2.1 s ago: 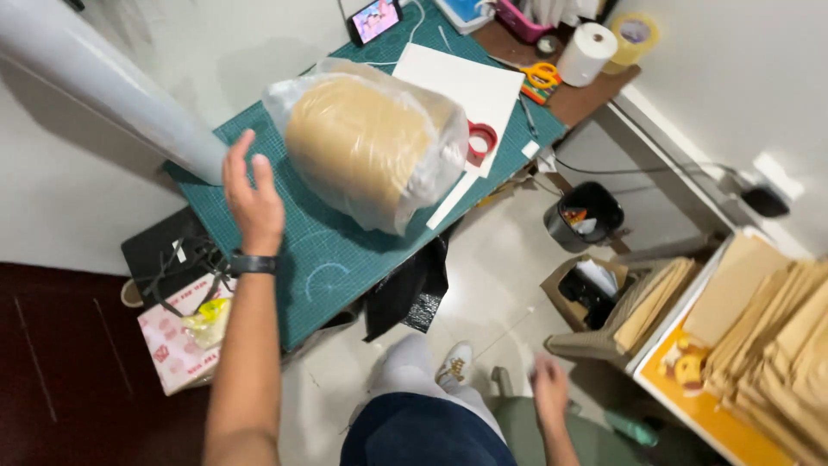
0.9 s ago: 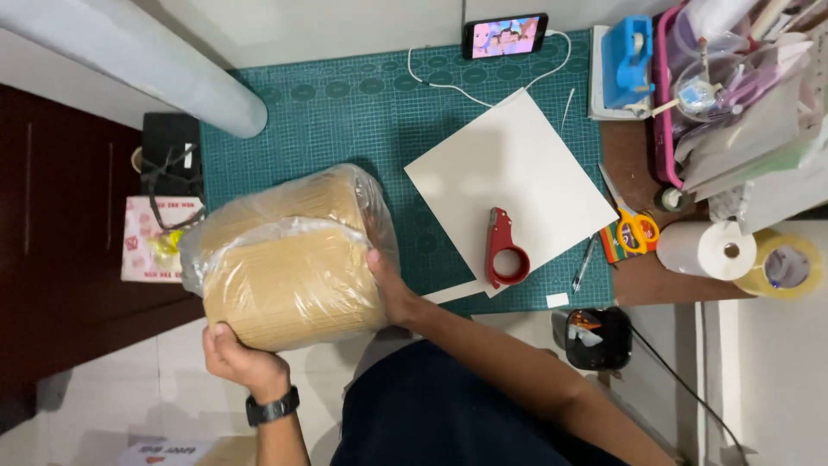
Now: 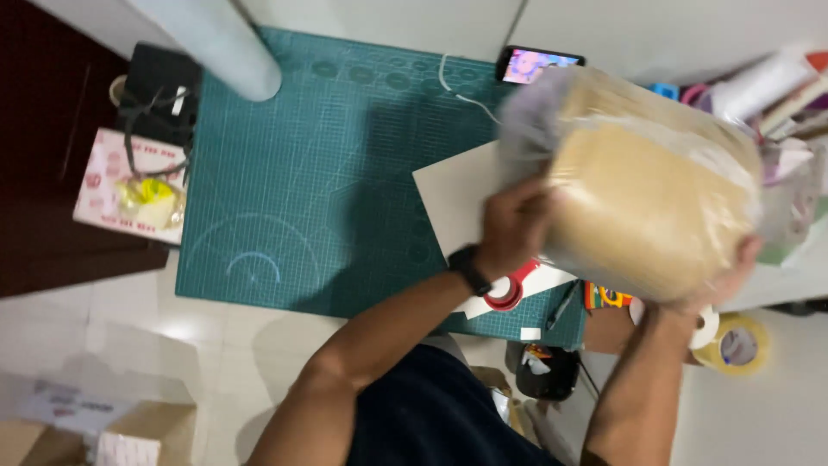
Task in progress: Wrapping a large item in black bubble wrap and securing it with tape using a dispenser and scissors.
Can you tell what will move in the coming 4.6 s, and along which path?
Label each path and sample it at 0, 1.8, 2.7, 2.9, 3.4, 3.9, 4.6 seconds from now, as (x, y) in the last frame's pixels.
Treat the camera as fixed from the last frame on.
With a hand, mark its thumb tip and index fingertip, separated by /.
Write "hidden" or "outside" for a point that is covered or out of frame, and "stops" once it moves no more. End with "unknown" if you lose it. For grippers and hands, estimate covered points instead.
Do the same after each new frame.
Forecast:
plastic-bagged brown paper bundle: (634, 188) (652, 192) stops
black bubble wrap sheet: (355, 273) (355, 273) (355, 273) (369, 342) (359, 357) (232, 373) (348, 207)
left hand: (557, 196)/(553, 188) outside (313, 418)/(283, 402) (305, 402)/(286, 388) (316, 415)/(306, 390) unknown
right hand: (748, 231)/(725, 186) (406, 338)/(405, 331) (381, 374)/(373, 368) (363, 401)/(362, 398) (379, 408)/(381, 400) (393, 379)/(385, 371) (461, 266)/(469, 267)

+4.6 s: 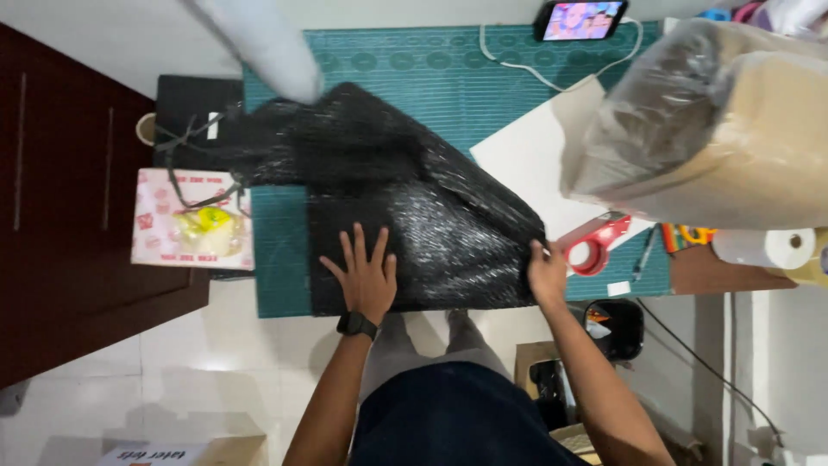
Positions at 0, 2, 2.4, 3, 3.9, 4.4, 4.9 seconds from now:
black bubble wrap sheet: (395, 207) (396, 199) (396, 199) (396, 199) (396, 199) (396, 199) (379, 187)
roll of clear stretch film: (265, 41) (751, 291) (608, 340) (553, 359) (590, 333) (565, 340) (565, 340)
left hand: (394, 254)/(389, 228) outside (518, 305)/(545, 291) (431, 280)/(428, 234) (419, 263)/(415, 217) (425, 248)/(428, 204) (308, 165)/(297, 149)

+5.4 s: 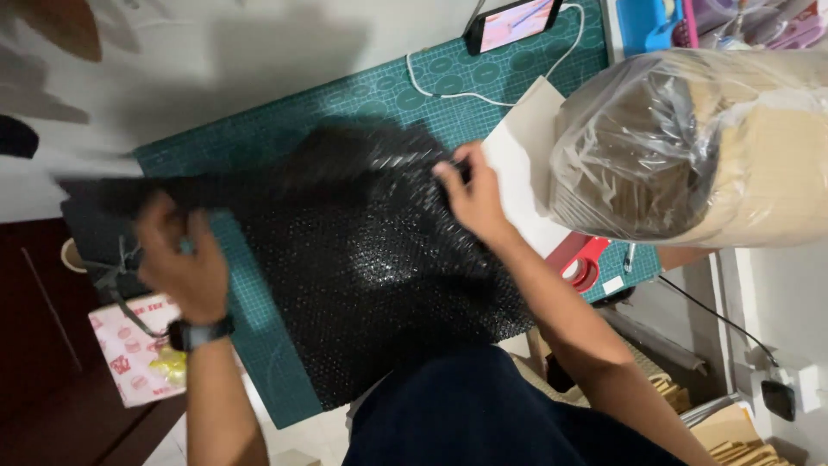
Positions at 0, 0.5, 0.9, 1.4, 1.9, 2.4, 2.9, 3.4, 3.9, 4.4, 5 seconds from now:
plastic-bagged brown paper bundle: (696, 149) (696, 149) (696, 149) (696, 149) (696, 149) (696, 149) (696, 149) (696, 149) (696, 149) (710, 154) (727, 180)
black bubble wrap sheet: (369, 252) (365, 216) (365, 223) (358, 220) (358, 234) (362, 232) (362, 227) (346, 206) stops
left hand: (200, 219)/(169, 206) (361, 287)/(356, 262) (345, 308)/(334, 285) (316, 271)/(302, 245) (313, 270)/(299, 246) (309, 272)/(293, 246) (308, 270)/(295, 244) (365, 304)/(353, 280) (375, 307)/(365, 282) (547, 176)/(541, 144) (691, 310)/(652, 245)
right hand: (439, 165)/(454, 161) (471, 197)/(493, 172) (463, 317)/(463, 287) (444, 297)/(445, 265) (463, 213)/(466, 201) (407, 69)/(415, 79) (461, 150)/(452, 138) (427, 204)/(430, 173) (460, 268)/(466, 237) outside outside

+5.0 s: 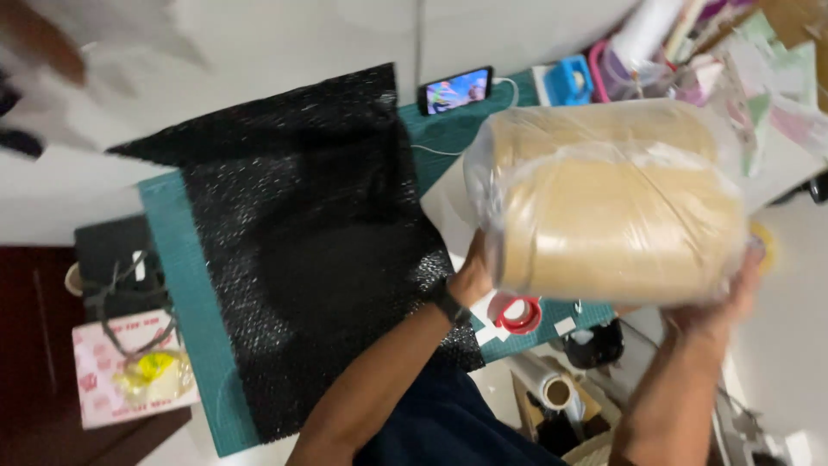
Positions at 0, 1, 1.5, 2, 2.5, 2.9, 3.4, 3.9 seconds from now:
plastic-bagged brown paper bundle: (608, 201) (375, 289) (386, 359) (350, 300) (343, 319) (344, 331) (367, 340) (367, 340)
black bubble wrap sheet: (310, 246) (310, 246) (310, 246) (310, 246) (310, 246) (310, 246) (310, 246) (305, 206)
left hand: (538, 288)/(522, 242) outside/(330, 457) (242, 369)/(249, 338) (190, 366)/(201, 326) (219, 370)/(236, 334) (220, 392)/(238, 351) (194, 306)/(185, 289) (185, 255)/(167, 236)
right hand: (769, 273)/(729, 232) (387, 188)/(362, 191) (466, 296)/(450, 298) (424, 277)/(410, 274) (357, 332)/(372, 286) (337, 364)/(354, 297) (395, 191)/(409, 169) (356, 96)/(372, 81)

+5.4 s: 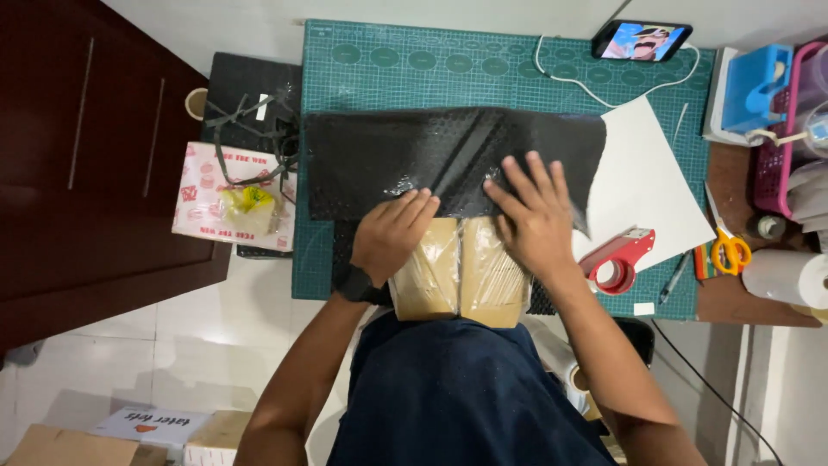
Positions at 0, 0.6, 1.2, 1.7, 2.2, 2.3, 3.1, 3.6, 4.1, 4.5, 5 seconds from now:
black bubble wrap sheet: (453, 166) (449, 163) (452, 172) (456, 175) (455, 177) (451, 175) (441, 175) (422, 185) (439, 175) (438, 176) (445, 160)
red tape dispenser: (616, 261) (616, 261) (616, 261) (616, 261) (616, 261) (616, 261) (702, 216) (466, 148) (465, 229) (494, 266) (493, 242)
left hand: (431, 217)/(437, 201) (444, 219)/(455, 204) (438, 229)/(456, 211) (463, 251)/(465, 216) (460, 252)/(465, 224) (460, 252)/(465, 225) (461, 263)/(461, 229) (448, 260)/(450, 229) (436, 255)/(444, 234) (434, 252)/(443, 238) (452, 210)/(450, 210)
right hand: (497, 209)/(485, 184) (497, 218)/(479, 204) (495, 229)/(482, 210) (489, 240)/(485, 213) (488, 245)/(492, 224) (530, 249)/(533, 231) (698, 248)/(709, 219) (462, 143)/(476, 116) (447, 221)/(472, 191) (507, 280)/(514, 231) (500, 270)/(515, 213)

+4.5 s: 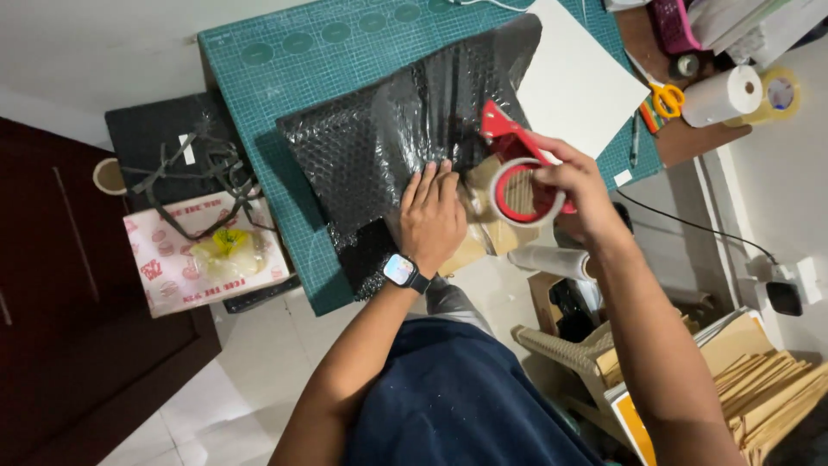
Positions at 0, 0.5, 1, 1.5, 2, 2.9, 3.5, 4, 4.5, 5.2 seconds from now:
red tape dispenser: (523, 171) (513, 149) (473, 132) (474, 133) (453, 122) (461, 149) (486, 206) (504, 222) (505, 247) (522, 317)
left hand: (453, 194)/(455, 177) (453, 146)/(446, 152) (423, 77)/(434, 109) (424, 76)/(425, 94) (401, 38)/(390, 40) (447, 108)/(463, 75) (461, 125)/(475, 90) (463, 243)/(470, 229) (482, 270)/(470, 244) (487, 264)/(486, 233)
right hand: (541, 177)/(523, 135) (530, 172)/(518, 116) (479, 176)/(479, 128) (474, 178)/(475, 126) (449, 168)/(451, 119) (455, 190)/(460, 146) (480, 241)/(488, 194) (500, 258)/(504, 214) (501, 287)/(507, 241) (517, 354)/(526, 319)

